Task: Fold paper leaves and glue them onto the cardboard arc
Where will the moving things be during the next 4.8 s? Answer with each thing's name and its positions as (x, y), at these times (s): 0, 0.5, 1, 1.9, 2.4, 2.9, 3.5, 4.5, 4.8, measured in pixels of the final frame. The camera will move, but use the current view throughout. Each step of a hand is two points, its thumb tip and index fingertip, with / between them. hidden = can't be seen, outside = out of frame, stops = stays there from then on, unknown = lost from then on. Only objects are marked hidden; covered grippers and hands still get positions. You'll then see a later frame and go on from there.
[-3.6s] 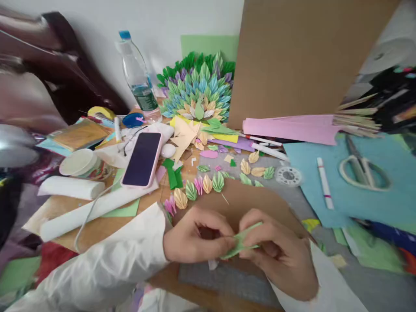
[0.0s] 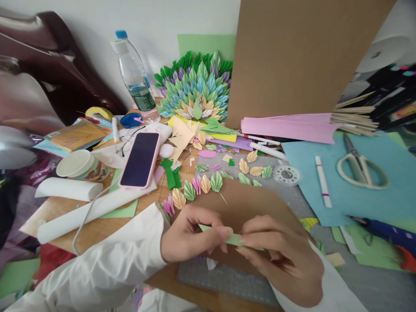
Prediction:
light green pleated paper leaf: (234, 238) (234, 236) (239, 244) (235, 246) (238, 249) (242, 251) (257, 249) (255, 247) (257, 252)
left hand: (232, 233)/(224, 253) (237, 251)/(242, 239) (232, 251)/(238, 254) (235, 238)/(232, 248) (240, 264)/(246, 255) (241, 267)/(249, 250) (237, 256)/(248, 242) (238, 254)/(241, 245) (238, 256)/(241, 248)
right hand: (242, 246)/(241, 246) (246, 240)/(242, 243) (243, 246)/(247, 257) (243, 247)/(250, 268) (243, 245)/(256, 266) (245, 246)/(261, 268) (239, 253)/(247, 251) (242, 257)/(244, 243) (242, 257)/(245, 257)

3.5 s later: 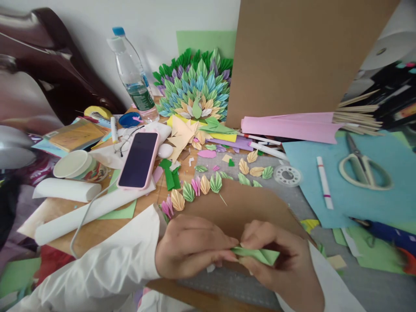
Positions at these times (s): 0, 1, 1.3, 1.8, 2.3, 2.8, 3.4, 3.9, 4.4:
light green pleated paper leaf: (256, 254) (255, 251) (257, 257) (246, 265) (251, 261) (247, 249) (251, 241) (244, 241) (230, 230)
left hand: (235, 261)/(247, 247) (236, 259)/(239, 250) (237, 261)/(240, 252) (244, 276)/(242, 269) (237, 272)/(231, 273) (236, 260)/(238, 256) (240, 258)/(240, 261) (240, 257)/(238, 253) (234, 234)/(223, 234)
right hand: (238, 257)/(246, 255) (241, 262)/(243, 248) (240, 262)/(244, 262) (245, 277)/(247, 279) (239, 275)/(239, 270) (245, 257)/(236, 255) (255, 242)/(244, 245) (256, 238)/(247, 245) (243, 244)/(243, 246)

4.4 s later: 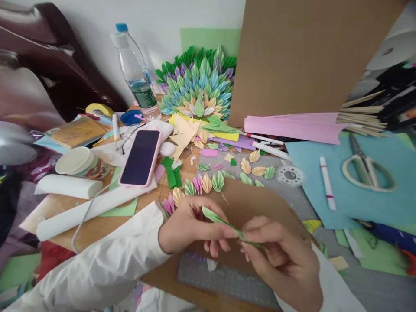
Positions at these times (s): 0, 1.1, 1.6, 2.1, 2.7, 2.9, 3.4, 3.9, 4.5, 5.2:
light green pleated paper leaf: (233, 229) (229, 251) (232, 233) (233, 230) (226, 229) (226, 227) (241, 225) (233, 227) (227, 225) (224, 225)
left hand: (237, 233)/(226, 233) (231, 271)/(219, 256) (241, 251)/(236, 242) (244, 244)/(233, 243) (236, 245)/(235, 243) (234, 240)/(235, 240) (230, 220)/(239, 224) (233, 225)/(242, 226) (229, 223)/(234, 224) (231, 226)/(234, 228)
right hand: (246, 243)/(247, 245) (238, 252)/(243, 264) (240, 241)/(247, 251) (242, 238)/(249, 251) (239, 244)/(235, 248) (241, 243)/(236, 244) (231, 233)/(238, 220) (241, 232)/(240, 224) (241, 228)/(239, 232) (241, 229)/(238, 231)

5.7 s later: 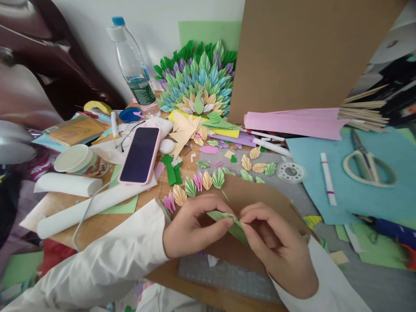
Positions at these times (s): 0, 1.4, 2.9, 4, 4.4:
light green pleated paper leaf: (229, 222) (228, 235) (231, 238) (238, 222) (238, 227)
left hand: (234, 221)/(236, 224) (232, 233)/(232, 244) (237, 242)/(244, 241) (240, 233)/(235, 252) (241, 243)/(237, 255)
right hand: (244, 225)/(244, 228) (244, 236)/(231, 239) (244, 234)/(248, 241) (253, 232)/(249, 230) (251, 230)/(254, 233)

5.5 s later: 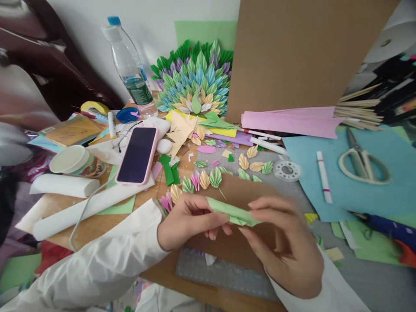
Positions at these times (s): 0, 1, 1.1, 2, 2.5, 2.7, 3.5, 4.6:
light green pleated paper leaf: (234, 214) (231, 229) (230, 227) (234, 226) (236, 221) (244, 228) (247, 233) (237, 223)
left hand: (229, 216)/(233, 224) (231, 231)/(234, 236) (232, 229)/(232, 236) (235, 228)/(237, 231) (233, 224)/(239, 221) (232, 227)/(241, 223) (232, 232)/(246, 228) (234, 217)/(239, 225)
right hand: (246, 223)/(250, 213) (238, 224)/(238, 230) (239, 224)/(238, 233) (244, 228)/(231, 230) (246, 222)/(234, 218) (250, 229)/(239, 226) (244, 234)/(248, 241) (253, 220)/(247, 227)

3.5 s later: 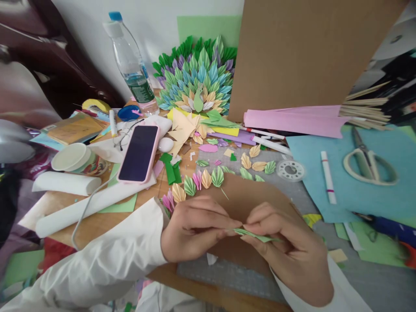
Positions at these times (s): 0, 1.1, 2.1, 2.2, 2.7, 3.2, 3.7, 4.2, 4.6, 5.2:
light green pleated paper leaf: (250, 234) (240, 224) (234, 228) (237, 230) (246, 231) (237, 226) (235, 218) (241, 215) (247, 218) (244, 226)
left hand: (236, 232)/(249, 228) (237, 217)/(242, 225) (238, 243)/(250, 240) (236, 240)/(250, 244) (236, 237)/(251, 242) (231, 227)/(238, 238) (230, 212)/(229, 224) (232, 216)/(237, 224) (237, 224)/(241, 234) (241, 231)/(235, 249)
right hand: (247, 234)/(251, 242) (256, 220)/(250, 228) (252, 228)/(249, 236) (250, 230)/(251, 237) (246, 239)/(261, 236) (247, 237)/(256, 241) (252, 227)/(252, 236) (254, 224)/(263, 226) (257, 222)/(270, 221) (252, 231)/(256, 223)

